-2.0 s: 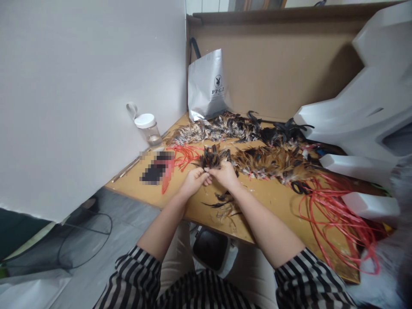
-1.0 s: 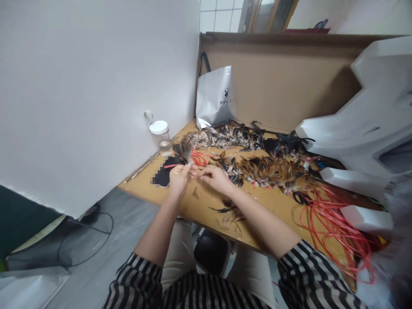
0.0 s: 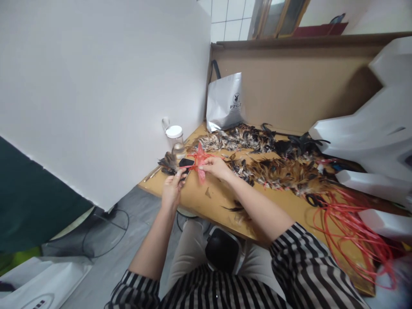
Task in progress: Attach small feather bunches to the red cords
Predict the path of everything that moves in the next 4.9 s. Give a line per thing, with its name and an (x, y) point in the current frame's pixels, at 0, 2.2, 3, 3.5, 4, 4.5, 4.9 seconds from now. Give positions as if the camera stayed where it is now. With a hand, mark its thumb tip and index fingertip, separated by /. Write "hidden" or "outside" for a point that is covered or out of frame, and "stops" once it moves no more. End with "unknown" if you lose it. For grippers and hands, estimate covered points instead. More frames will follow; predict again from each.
small brown-black feather bunch: (170, 164) (193, 154) (223, 168) (229, 172) (226, 171) (231, 178) (231, 176)
flat red plastic cord: (201, 163) (224, 172) stops
left hand: (182, 173)/(183, 174) (199, 167)/(197, 172) (225, 177)/(226, 180) (231, 182)/(227, 187) (228, 182)/(223, 186) (228, 193)/(224, 196) (230, 188)/(225, 193)
right hand: (199, 168)/(201, 170) (244, 170)/(243, 171) (235, 180)/(232, 180) (236, 179)/(234, 182) (232, 180)/(231, 183) (230, 184)/(227, 187) (231, 180)/(229, 183)

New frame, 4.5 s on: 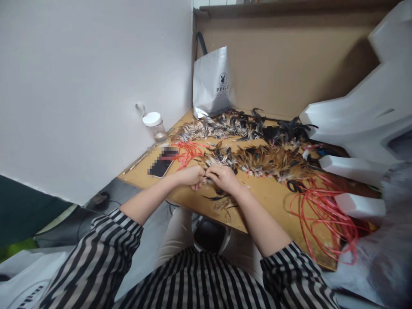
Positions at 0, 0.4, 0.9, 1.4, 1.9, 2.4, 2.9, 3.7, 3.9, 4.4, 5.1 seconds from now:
small brown-black feather bunch: (210, 168) (211, 166) (212, 169) (212, 157) (212, 155) (216, 157) (213, 158) (222, 169) (223, 169) (205, 160) (213, 167)
left hand: (207, 183)/(203, 186) (210, 178)/(204, 183) (212, 182)/(205, 187) (207, 166)/(206, 172) (208, 165)/(207, 171) (213, 172)/(212, 175) (210, 171)/(209, 178) (222, 183)/(222, 189) (223, 184)/(224, 190) (206, 170)/(204, 175) (206, 182)/(204, 189)
right hand: (209, 174)/(206, 177) (210, 170)/(208, 173) (211, 173)/(211, 174) (208, 169)/(211, 174) (211, 165)/(211, 166) (213, 165)/(217, 168) (210, 168)/(213, 170) unknown

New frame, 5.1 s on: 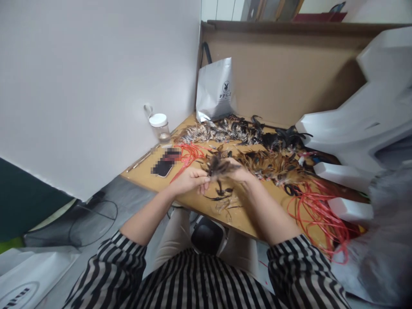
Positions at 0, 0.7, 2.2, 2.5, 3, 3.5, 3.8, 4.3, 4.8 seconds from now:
small brown-black feather bunch: (218, 167) (210, 162) (211, 166) (211, 168) (210, 168) (209, 171) stops
left hand: (211, 180)/(209, 187) (211, 170)/(211, 175) (216, 178)/(214, 174) (211, 180)/(208, 184) (213, 178)/(212, 180) (205, 172)/(207, 176) (208, 179)/(208, 178) (211, 183)/(208, 182) (207, 183)/(206, 182)
right hand: (215, 173)/(214, 174) (213, 174)/(212, 176) (216, 174)/(213, 176) (214, 176)/(212, 179) (213, 175)/(212, 179) (210, 182)/(209, 186) (209, 181)/(209, 183) (209, 177)/(209, 180) (207, 182)/(205, 180)

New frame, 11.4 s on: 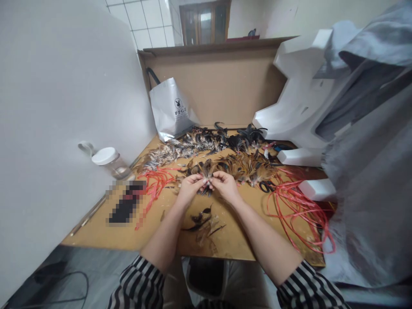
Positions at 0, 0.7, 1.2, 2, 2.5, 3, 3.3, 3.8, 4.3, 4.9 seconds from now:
right hand: (209, 179)/(211, 179) (205, 184)/(206, 187) (209, 182)/(209, 184) (207, 181)/(207, 181) (205, 182)/(207, 181) (207, 180)/(209, 181) (208, 178)/(211, 182) (208, 180)/(212, 181) (208, 180)/(211, 182) (212, 176)/(213, 177)

